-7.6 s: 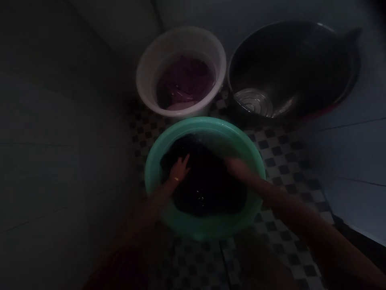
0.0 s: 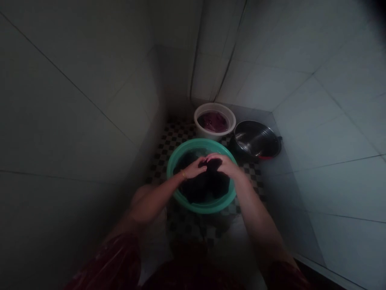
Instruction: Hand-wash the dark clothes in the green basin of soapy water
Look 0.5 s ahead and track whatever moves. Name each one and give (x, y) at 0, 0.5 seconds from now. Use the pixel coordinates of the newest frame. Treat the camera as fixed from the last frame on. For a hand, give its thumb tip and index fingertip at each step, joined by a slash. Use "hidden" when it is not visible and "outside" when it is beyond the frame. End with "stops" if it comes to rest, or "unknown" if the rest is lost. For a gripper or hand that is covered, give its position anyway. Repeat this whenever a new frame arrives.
left hand: (208, 167)/(208, 161) (202, 165)/(206, 169)
right hand: (213, 167)/(208, 160) (224, 155)/(221, 149)

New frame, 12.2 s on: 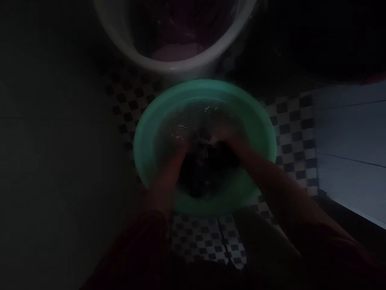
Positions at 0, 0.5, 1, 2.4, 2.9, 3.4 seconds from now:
black wet garment: hidden (216, 148) (204, 141) hidden hidden hidden

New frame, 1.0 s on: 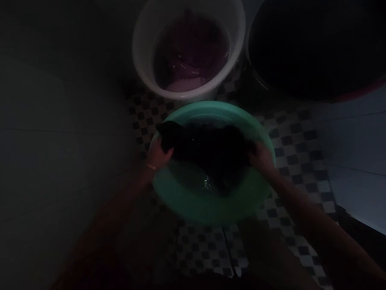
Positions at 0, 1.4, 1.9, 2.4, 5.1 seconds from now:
black wet garment: (208, 151) hidden (117, 250) hidden hidden

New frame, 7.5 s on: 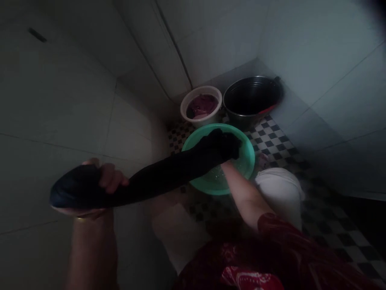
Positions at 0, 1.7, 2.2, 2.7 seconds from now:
black wet garment: (163, 175) (200, 147) (196, 148) (212, 150)

